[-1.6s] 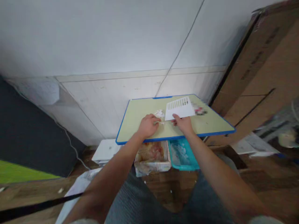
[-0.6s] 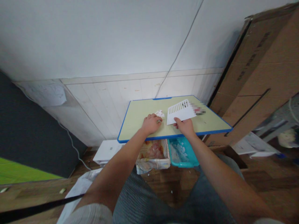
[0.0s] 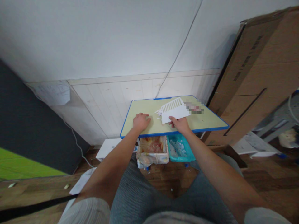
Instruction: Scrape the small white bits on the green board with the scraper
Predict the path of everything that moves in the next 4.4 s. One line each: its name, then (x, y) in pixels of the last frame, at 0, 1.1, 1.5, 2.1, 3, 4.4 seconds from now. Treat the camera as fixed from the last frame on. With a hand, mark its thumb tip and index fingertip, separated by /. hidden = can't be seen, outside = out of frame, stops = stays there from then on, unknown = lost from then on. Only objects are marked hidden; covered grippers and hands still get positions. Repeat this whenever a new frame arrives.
white slotted plastic scraper: (175, 111) (178, 109) (170, 108) (185, 113) (175, 107) (175, 110)
right hand: (168, 116)/(170, 121) (169, 112)/(170, 116) (164, 113)/(164, 116) (179, 120)/(181, 121) (168, 112)/(169, 115) (170, 116)/(171, 121)

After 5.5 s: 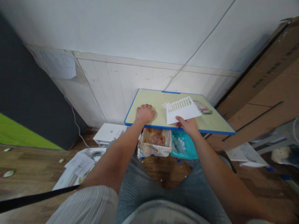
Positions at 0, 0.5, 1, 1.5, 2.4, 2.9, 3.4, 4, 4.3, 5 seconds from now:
white slotted plastic scraper: (183, 110) (184, 109) (177, 111) (182, 104) (200, 111) (196, 110) (202, 113) (184, 106) (183, 105) (192, 109)
right hand: (174, 116)/(177, 119) (174, 115)/(176, 117) (169, 118)/(173, 119) (174, 108)/(175, 110) (191, 118)/(192, 119) (188, 116)/(189, 117) (192, 119)/(195, 120) (176, 111)/(177, 113) (176, 111)/(176, 113) (181, 114)/(181, 119)

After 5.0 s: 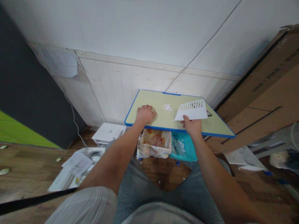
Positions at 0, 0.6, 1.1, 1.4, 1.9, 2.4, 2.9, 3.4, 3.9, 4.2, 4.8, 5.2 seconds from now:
white slotted plastic scraper: (192, 111) (194, 111) (189, 111) (197, 114) (193, 118) (192, 116) (183, 114) (182, 115) (188, 114) (193, 115) (199, 116) (192, 117)
left hand: (154, 111)/(152, 109) (154, 111)/(152, 110) (154, 111)/(152, 109) (154, 112)/(152, 110) (154, 111)/(152, 110) (154, 111)/(152, 110) (154, 112)/(152, 110) (154, 111)/(152, 109) (154, 111)/(152, 109) (154, 111)/(152, 109) (151, 111)/(150, 110) (154, 102)/(153, 102)
right hand: (181, 115)/(181, 121) (185, 115)/(184, 120) (181, 116)/(180, 120) (187, 117)/(185, 119) (183, 123)/(183, 128) (182, 120)/(183, 125) (174, 120)/(176, 127) (174, 120)/(175, 127) (178, 119)/(179, 124) (182, 120)/(184, 125) (188, 120)/(189, 127) (183, 121)/(184, 129)

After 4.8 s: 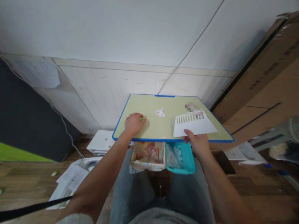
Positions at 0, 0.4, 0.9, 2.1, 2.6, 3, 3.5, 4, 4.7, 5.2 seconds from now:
white slotted plastic scraper: (193, 124) (187, 125) (197, 127) (179, 102) (188, 108) (187, 107) (197, 114) (193, 114) (189, 115) (188, 118)
left hand: (144, 119)/(143, 117) (146, 109)/(146, 108) (146, 110)/(146, 108) (142, 102)/(143, 100) (143, 101)/(144, 100) stops
right hand: (182, 129)/(184, 136) (177, 130)/(179, 139) (187, 131)/(189, 136) (170, 107)/(173, 112) (177, 114)/(181, 120) (177, 112)/(181, 119) (186, 118)/(188, 125) (183, 119)/(185, 127) (178, 121)/(181, 131) (178, 124)/(179, 134)

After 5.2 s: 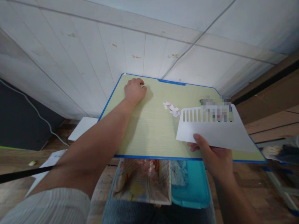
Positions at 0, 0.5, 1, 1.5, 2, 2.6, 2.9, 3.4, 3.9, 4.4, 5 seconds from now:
white slotted plastic scraper: (213, 126) (207, 126) (202, 132) (203, 133) (210, 129) (216, 125) (212, 125) (213, 121) (201, 126) (196, 127) (186, 125)
left hand: (143, 89)/(145, 85) (143, 88)/(145, 86) (143, 89)/(145, 85) (143, 89)/(145, 85) (143, 88)/(145, 85) (144, 88)/(145, 84) (145, 89)/(147, 84) (137, 86)/(138, 82) (128, 88)/(126, 83) (127, 93)/(125, 87) (126, 93)/(126, 85)
right hand: (194, 133)/(194, 147) (189, 132)/(190, 145) (186, 140)/(189, 158) (187, 146)/(191, 163) unknown

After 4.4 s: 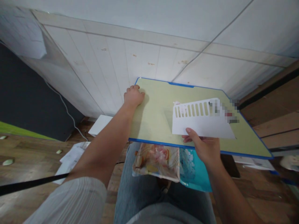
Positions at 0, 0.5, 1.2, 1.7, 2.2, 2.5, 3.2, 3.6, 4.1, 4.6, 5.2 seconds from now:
white slotted plastic scraper: (201, 119) (192, 117) (169, 99) (179, 119) (225, 110) (216, 112) (238, 121) (226, 116) (229, 115) (229, 125) (237, 123)
right hand: (185, 127)/(186, 137) (182, 127)/(185, 138) (159, 109)/(164, 117) (169, 130)/(176, 139) (204, 117)/(207, 121) (201, 119)/(203, 125) (221, 127)/(222, 129) (211, 124)/(211, 131) (212, 122)/(212, 128) (215, 133)/(219, 141) (218, 128)/(217, 137)

